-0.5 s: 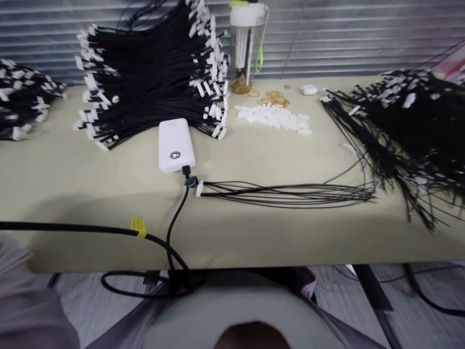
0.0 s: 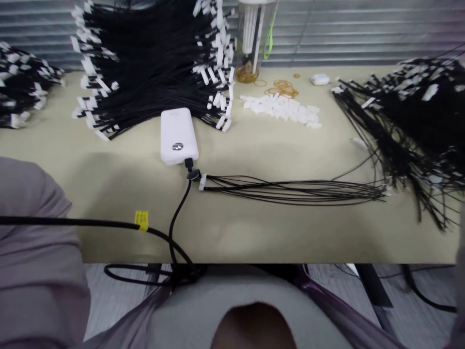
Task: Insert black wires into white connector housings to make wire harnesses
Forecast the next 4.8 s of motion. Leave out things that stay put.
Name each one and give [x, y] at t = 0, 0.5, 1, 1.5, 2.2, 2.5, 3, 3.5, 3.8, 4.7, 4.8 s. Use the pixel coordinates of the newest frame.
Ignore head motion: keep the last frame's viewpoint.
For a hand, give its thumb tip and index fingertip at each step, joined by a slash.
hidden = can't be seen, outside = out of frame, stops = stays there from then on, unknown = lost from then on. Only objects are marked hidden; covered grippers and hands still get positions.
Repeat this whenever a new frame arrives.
black wire bundle with one white connector: [293, 191] [293, 191] [280, 184] [285, 188] [301, 183] [301, 187] [299, 195] [298, 198] [287, 196] [280, 201] [281, 202]
small white connector housing: [360, 142] [360, 142] [360, 142] [360, 142] [366, 135] [355, 140] [259, 117] [254, 150] [251, 156] [246, 138] [247, 137]

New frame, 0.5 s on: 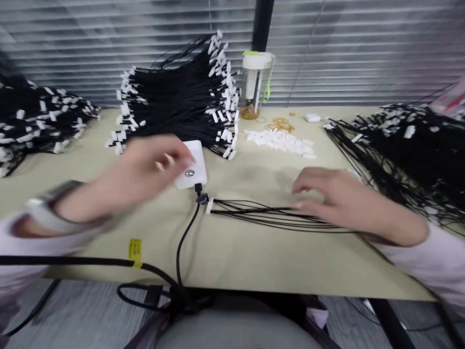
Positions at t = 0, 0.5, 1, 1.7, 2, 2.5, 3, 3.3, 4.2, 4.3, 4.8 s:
black wire bundle with one white connector: [291, 215] [283, 210] [288, 213] [304, 210] [304, 213] [302, 221] [301, 224] [290, 222] [284, 227] stops
small white connector housing: [353, 173] [353, 173] [353, 173] [355, 167] [347, 171] [259, 154] [255, 179] [253, 184] [250, 168] [250, 168] [252, 171]
left hand: [207, 183]/[205, 174] [234, 206]/[225, 202] [253, 185]/[249, 199] [241, 168]/[242, 175] [245, 171]/[244, 178] [254, 177]/[257, 184] [260, 186]/[251, 190] [260, 189]/[250, 197] [252, 173]/[243, 186] [252, 175]/[244, 186] [255, 177]/[245, 189]
right hand: [301, 203]/[302, 192] [259, 208]/[258, 208] [262, 206]/[262, 212] [352, 166]/[364, 172] [346, 168]/[357, 172] [263, 157]/[260, 160] [261, 173]/[257, 166] [258, 179]/[255, 167] [261, 188]/[267, 204] [259, 187]/[266, 204] [257, 186]/[266, 203]

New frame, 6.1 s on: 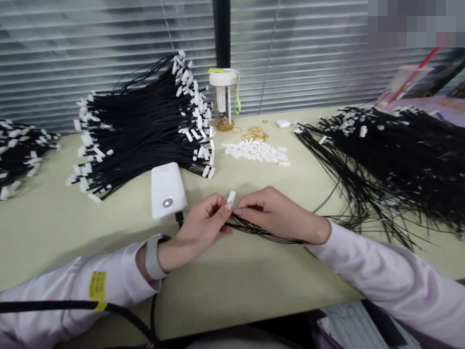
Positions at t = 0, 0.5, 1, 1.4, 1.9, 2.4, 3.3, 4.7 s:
black wire bundle with one white connector: [276, 236] [275, 236] [277, 226] [283, 219] [270, 220] [266, 217] [271, 226] [277, 219]
small white connector housing: [231, 198] [234, 201] [230, 196] [227, 194] [223, 193] stops
left hand: [235, 204]/[227, 216] [237, 208]/[227, 220] [233, 203]/[226, 215] [229, 199]/[224, 213] [226, 197]/[222, 208] [225, 196]/[220, 207] [230, 202]/[225, 213] [230, 199]/[224, 211]
right hand: [239, 212]/[250, 225] [240, 218]/[241, 229] [261, 190]/[258, 192] [321, 125]/[320, 117] [246, 193]/[248, 199] [249, 195]/[250, 200] [252, 184]/[252, 184] [332, 129]/[329, 119]

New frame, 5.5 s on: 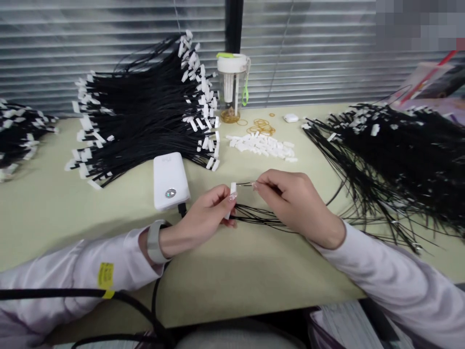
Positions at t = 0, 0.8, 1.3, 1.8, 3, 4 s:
black wire bundle with one white connector: [276, 219] [272, 227] [275, 200] [267, 207] [272, 217] [287, 214]
small white connector housing: [233, 189] [235, 198] [217, 180] [229, 187] [231, 189] [228, 185]
left hand: [238, 195]/[231, 208] [243, 206]/[236, 217] [225, 184]/[223, 195] [237, 194]/[233, 206] [240, 196]/[233, 208] [236, 193]/[230, 205]
right hand: [257, 187]/[262, 196] [251, 193]/[253, 204] [282, 190]/[302, 202] [247, 203]/[256, 218] [244, 213]/[243, 220] [343, 137]/[334, 127]

